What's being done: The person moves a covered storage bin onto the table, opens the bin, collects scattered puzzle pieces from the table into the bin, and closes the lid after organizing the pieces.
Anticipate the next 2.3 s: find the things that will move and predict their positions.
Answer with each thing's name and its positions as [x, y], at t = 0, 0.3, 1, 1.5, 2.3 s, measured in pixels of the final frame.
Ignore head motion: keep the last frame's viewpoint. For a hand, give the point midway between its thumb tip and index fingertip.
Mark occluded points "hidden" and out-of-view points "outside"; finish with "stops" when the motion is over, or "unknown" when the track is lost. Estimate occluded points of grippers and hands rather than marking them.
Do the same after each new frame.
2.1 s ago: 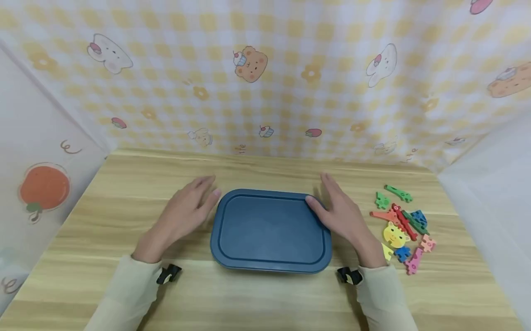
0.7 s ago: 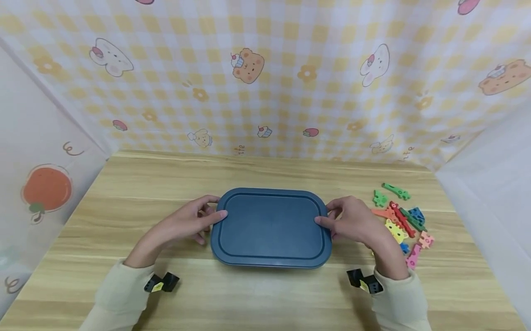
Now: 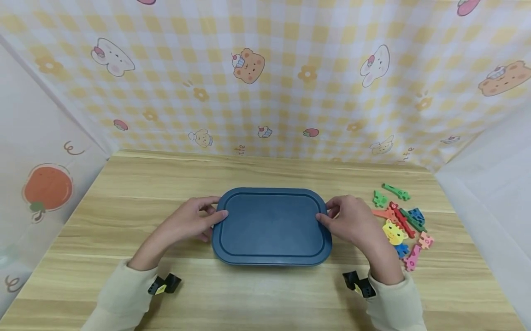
dark blue bin lid: [272, 226] [272, 222] [263, 214] [251, 209] [242, 215]
left hand: [223, 208] [222, 207] [210, 199] [202, 191] [189, 195]
right hand: [319, 215] [316, 205] [309, 193] [298, 193] [305, 197]

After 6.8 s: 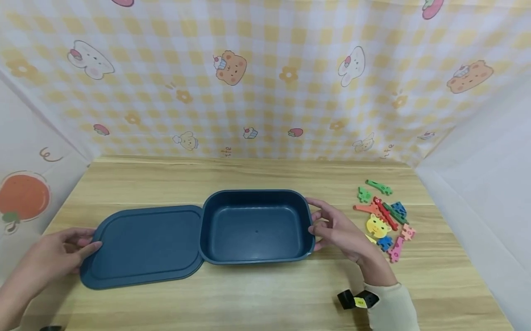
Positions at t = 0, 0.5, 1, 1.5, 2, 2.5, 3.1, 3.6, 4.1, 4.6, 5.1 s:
left hand: [90, 237] [95, 223] [167, 213] [196, 217] [200, 216] stops
right hand: [305, 214] [306, 214] [306, 214] [306, 214] [305, 213] [304, 214] [303, 215] [310, 211] [339, 201] [355, 201] [356, 206]

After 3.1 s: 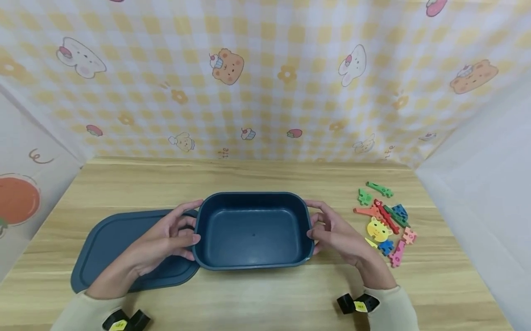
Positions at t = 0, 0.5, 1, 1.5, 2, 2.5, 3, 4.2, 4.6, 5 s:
right hand: [303, 218] [310, 214] [339, 204] [355, 203] [357, 209] [359, 213] [361, 216] [358, 208] [358, 206] [356, 204]

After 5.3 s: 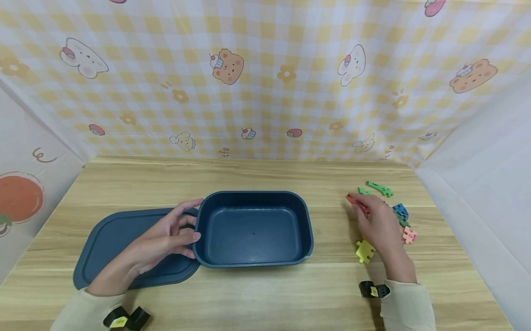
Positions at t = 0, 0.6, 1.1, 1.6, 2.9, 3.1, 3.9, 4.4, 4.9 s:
long orange puzzle piece: [358, 203] [349, 198] [342, 198] [335, 199] [280, 217] [275, 222] [268, 229] stops
right hand: [351, 201] [341, 196] [333, 196] [324, 196] [268, 218] [265, 224] [259, 231] [263, 228] [292, 217]

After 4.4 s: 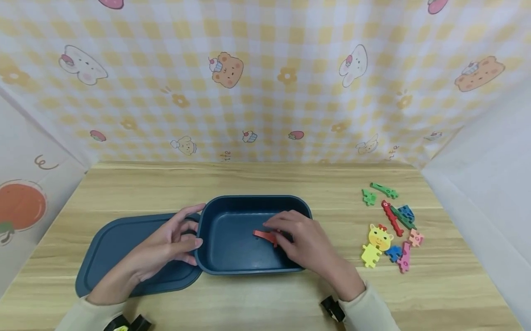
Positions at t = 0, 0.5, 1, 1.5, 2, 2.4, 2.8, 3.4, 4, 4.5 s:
small yellow puzzle piece: [371, 256] [371, 256] [371, 256] [371, 256] [369, 255] [370, 256] [371, 256] [368, 254] [365, 247] [359, 237]
right hand: [265, 232] [294, 221] [326, 234] [355, 253] [364, 259] [366, 260] [364, 256] [362, 254] [359, 247] [354, 235]

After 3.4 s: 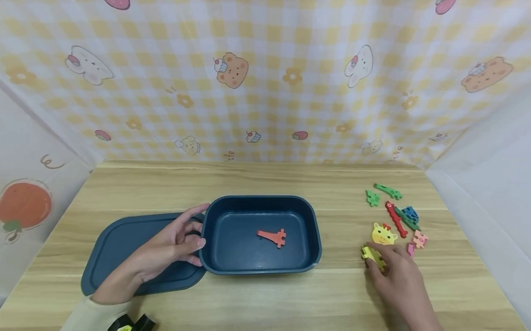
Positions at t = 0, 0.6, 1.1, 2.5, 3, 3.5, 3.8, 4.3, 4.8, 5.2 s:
small yellow puzzle piece: [373, 256] [369, 249] [364, 238] [330, 213] [312, 214] [297, 217] [293, 219] [291, 224] [272, 222] [272, 222]
right hand: [366, 255] [363, 248] [358, 236] [322, 212] [302, 212] [287, 217] [283, 220] [280, 226] [282, 224] [287, 221]

